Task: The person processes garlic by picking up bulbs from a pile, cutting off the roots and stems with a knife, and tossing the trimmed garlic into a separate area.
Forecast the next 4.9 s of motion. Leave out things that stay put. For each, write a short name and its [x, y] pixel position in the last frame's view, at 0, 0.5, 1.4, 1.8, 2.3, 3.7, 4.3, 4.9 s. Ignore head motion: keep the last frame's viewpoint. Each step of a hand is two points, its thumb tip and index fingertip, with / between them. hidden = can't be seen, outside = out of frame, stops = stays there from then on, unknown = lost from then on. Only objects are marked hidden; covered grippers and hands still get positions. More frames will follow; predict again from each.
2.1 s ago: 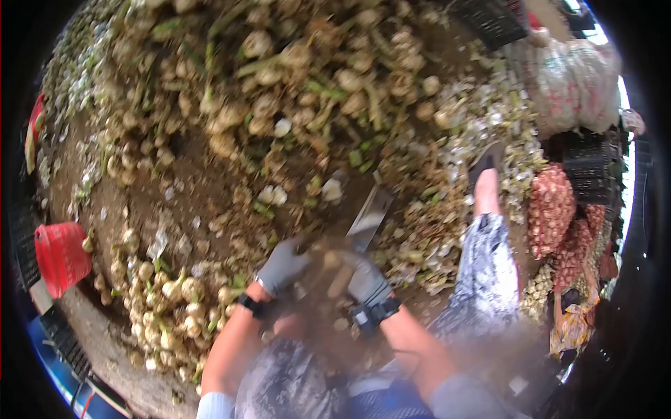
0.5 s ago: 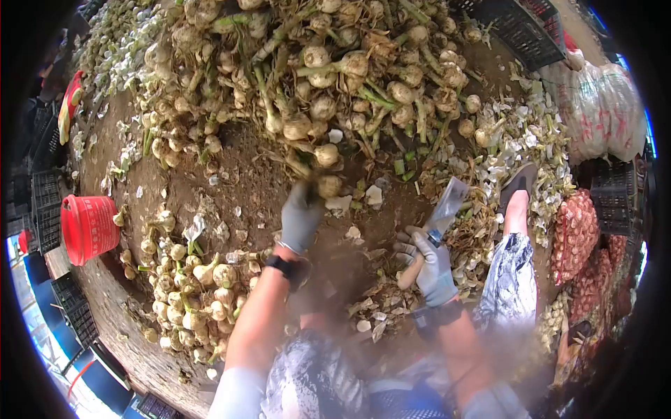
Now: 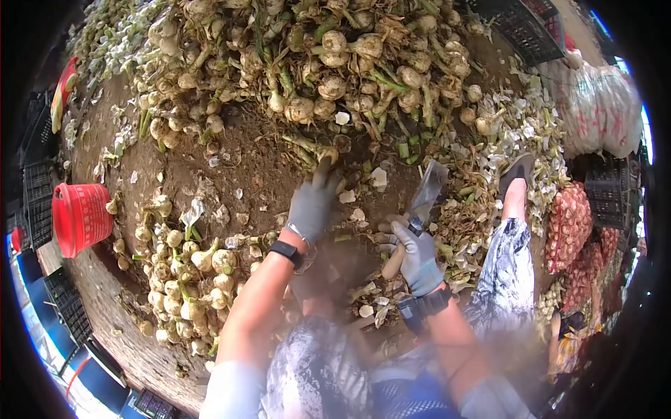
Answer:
cleaver with wooden handle: [424, 201] [386, 187] [373, 208] [351, 236] [409, 216] [348, 234] [372, 217] [301, 244]
garlic bulb: [335, 183] [339, 218] [342, 254] [312, 243] hidden hidden hidden hidden
garlic bulb: [328, 155] [328, 155] [328, 155] [328, 155] [328, 155] [310, 263] hidden hidden
garlic bulb: hidden hidden hidden [282, 153] [282, 153] [282, 153] [269, 163] [312, 221]
left hand: [329, 199]/[337, 173] [353, 235]/[342, 199] [354, 278]/[349, 235] [325, 278]/[331, 273] [316, 179]/[327, 149] [310, 287]/[321, 284] [273, 170]/[262, 157] [304, 240]/[298, 210]
right hand: [397, 225]/[390, 221] [354, 218]/[353, 208] [389, 226]/[388, 220] [372, 252]/[369, 245] [394, 246]/[393, 240] [378, 255]/[371, 249] [367, 243]/[373, 236] [349, 253]/[345, 236]

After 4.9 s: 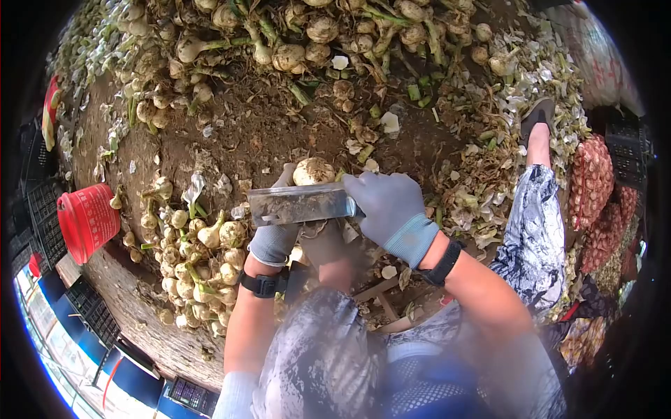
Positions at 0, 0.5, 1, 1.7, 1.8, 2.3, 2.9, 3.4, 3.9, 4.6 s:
cleaver with wooden handle: [306, 203] [302, 209] [375, 168] [412, 155] [425, 164] [421, 156] [363, 160] [301, 210] [356, 173] [409, 164]
garlic bulb: [313, 174] [316, 178] [332, 208] hidden hidden hidden hidden hidden hidden hidden
garlic bulb: hidden hidden hidden hidden hidden [285, 158] [281, 157] [309, 185] [322, 223] hidden
left hand: [310, 199]/[300, 166] [322, 209]/[306, 170] [345, 224]/[341, 189] [241, 75]/[233, 70] [260, 36]/[247, 32] [275, 156]/[270, 153] [281, 171]/[269, 148] [306, 210]/[295, 176] [336, 232]/[338, 213] [290, 172]/[299, 142]
right hand: [363, 208]/[356, 189] [362, 213]/[356, 198] [385, 196]/[391, 186] [411, 204]/[413, 189] [418, 202]/[420, 190] [410, 197]/[414, 184] [357, 193]/[361, 182] [358, 212]/[346, 193] [368, 209]/[369, 195] [397, 208]/[400, 194]

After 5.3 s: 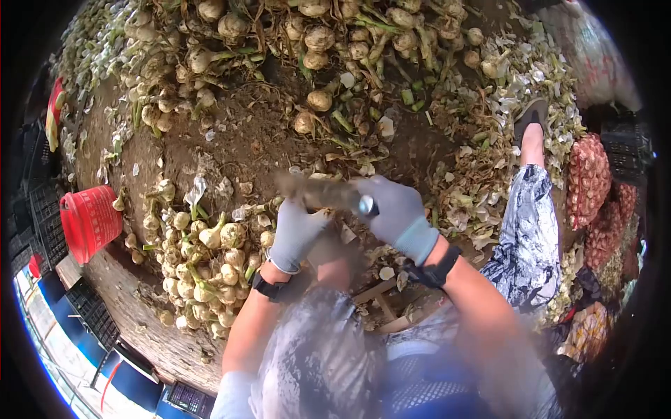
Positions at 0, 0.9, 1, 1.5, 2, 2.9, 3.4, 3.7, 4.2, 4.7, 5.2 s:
cleaver with wooden handle: [327, 193] [324, 190] [337, 188] [400, 159] [377, 120] [370, 176] [329, 182] [415, 180] [431, 123] [346, 174] [331, 206]
garlic bulb with green stem: [318, 189] [325, 218] [311, 240] hidden hidden hidden hidden hidden hidden hidden hidden
garlic bulb: [304, 123] [304, 123] [304, 123] [306, 123] [333, 175] [331, 199] [330, 199] hidden hidden hidden hidden
garlic bulb: [320, 100] [320, 100] [320, 100] [320, 100] [320, 100] [320, 100] [320, 100] [320, 100] [358, 128] [343, 167] [339, 182]
left hand: [330, 213]/[314, 177] [339, 241]/[346, 231] [327, 257]/[336, 251] [312, 130]/[292, 119] [340, 190]/[325, 155] [343, 221]/[336, 185] [338, 235]/[342, 225] [272, 302]/[274, 289] [370, 133]/[354, 108] [351, 202]/[340, 160] [339, 214]/[335, 177]
right hand: [355, 203]/[355, 186] [362, 212]/[356, 201] [373, 214]/[364, 207] [390, 199]/[393, 186] [347, 170]/[344, 158] [391, 203]/[390, 197] [375, 199]/[372, 192] [414, 215]/[417, 209] [401, 163]/[400, 150] [379, 194]/[378, 176] [383, 207]/[374, 194]

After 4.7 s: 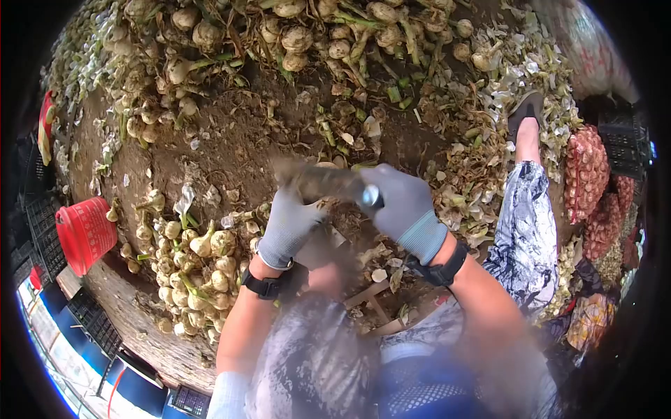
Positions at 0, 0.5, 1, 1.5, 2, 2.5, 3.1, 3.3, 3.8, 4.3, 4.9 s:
cleaver with wooden handle: [327, 182] [314, 215] [342, 188] [423, 167] [454, 146] [437, 156] [361, 125] [306, 209] [360, 180] [378, 199] [424, 161]
garlic bulb: [325, 173] [322, 189] [324, 204] hidden hidden hidden hidden hidden hidden hidden hidden
garlic bulb: hidden hidden hidden hidden hidden [314, 138] [315, 184] [314, 182] [325, 220] [268, 248] hidden
garlic bulb: hidden hidden hidden hidden hidden hidden [280, 68] [280, 68] [280, 68] [280, 68] [313, 116]
left hand: [334, 210]/[322, 166] [323, 221]/[317, 184] [329, 247]/[338, 239] [299, 156]/[284, 130] [304, 38]/[273, 24] [304, 154]/[295, 135] [327, 203]/[319, 169] [318, 213]/[298, 172] [341, 242]/[330, 198] [280, 279]/[292, 266] [293, 81]/[290, 66]
right hand: [362, 201]/[360, 183] [369, 213]/[358, 200] [370, 210]/[370, 205] [397, 207]/[395, 201] [425, 182]/[421, 176] [407, 196]/[406, 188] [331, 182]/[331, 169] [360, 211]/[353, 196] [388, 200]/[387, 194] [399, 224]/[400, 221] [412, 196]/[414, 188]

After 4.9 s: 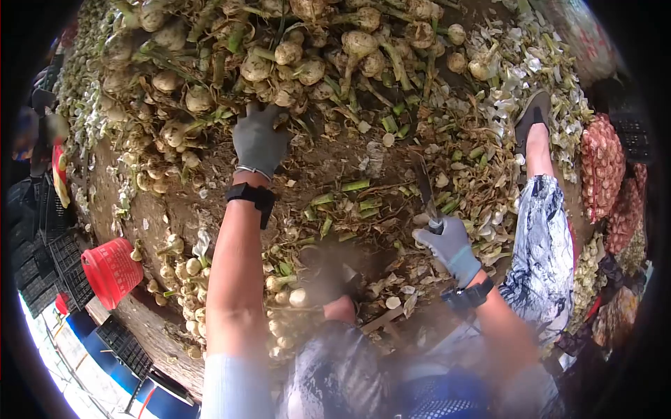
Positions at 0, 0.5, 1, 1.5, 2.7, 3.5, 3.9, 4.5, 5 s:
cleaver with wooden handle: [426, 194] [396, 169] [299, 259] [319, 265] [383, 205] [364, 176] [307, 261] [375, 219] [376, 249]
garlic bulb: [302, 170] [340, 222] [308, 227] [313, 249] hidden hidden hidden hidden hidden
garlic bulb: hidden hidden hidden hidden hidden [330, 241] [307, 234] [319, 260] [262, 317]
left hand: [283, 127]/[278, 112] [346, 252]/[337, 221] [312, 251]/[302, 228] [319, 271]/[309, 252] [215, 200]/[199, 168] [326, 262]/[309, 225] [314, 255]/[303, 224] [333, 284]/[329, 244] [286, 328]/[289, 327]
right hand: [414, 233]/[418, 222] [358, 224]/[357, 202] [353, 258]/[344, 242] [358, 257]/[351, 248] [379, 251]/[380, 242] [335, 225]/[334, 214] [356, 255]/[341, 242] [383, 234]/[383, 229] [386, 268]/[387, 260]

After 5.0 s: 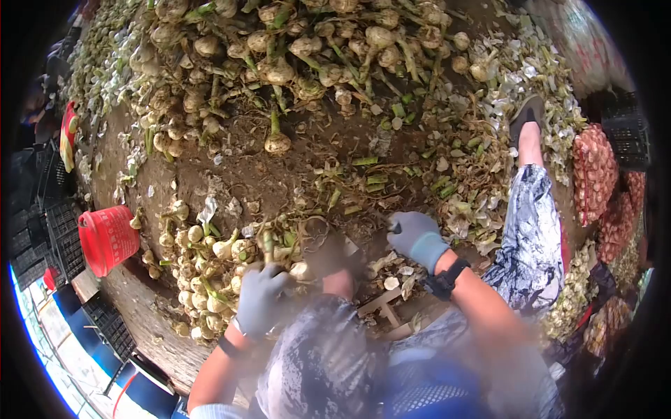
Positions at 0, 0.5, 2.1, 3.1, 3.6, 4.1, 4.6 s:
cleaver with wooden handle: [382, 217] [363, 203] [320, 216] [418, 181] [403, 148] [346, 142] [315, 222]
garlic bulb: [268, 270] [307, 223] hidden hidden hidden hidden hidden
garlic bulb with green stem: [277, 144] [277, 144] [328, 189] hidden hidden hidden hidden
garlic bulb: hidden hidden hidden hidden [308, 145] [320, 188] [331, 197]
garlic bulb: hidden hidden hidden hidden [278, 144] [264, 187] [264, 187]
left hand: [291, 285]/[296, 282] [294, 196]/[304, 201] [339, 220]/[321, 185] [279, 172]/[278, 171] [308, 190]/[311, 185] [329, 202]/[324, 183] [339, 222]/[327, 190]
right hand: [390, 234]/[391, 229] [367, 232]/[369, 229] [373, 215]/[361, 202] [410, 215]/[414, 208] [389, 188]/[390, 182] [332, 193]/[331, 170] [370, 225]/[361, 204]

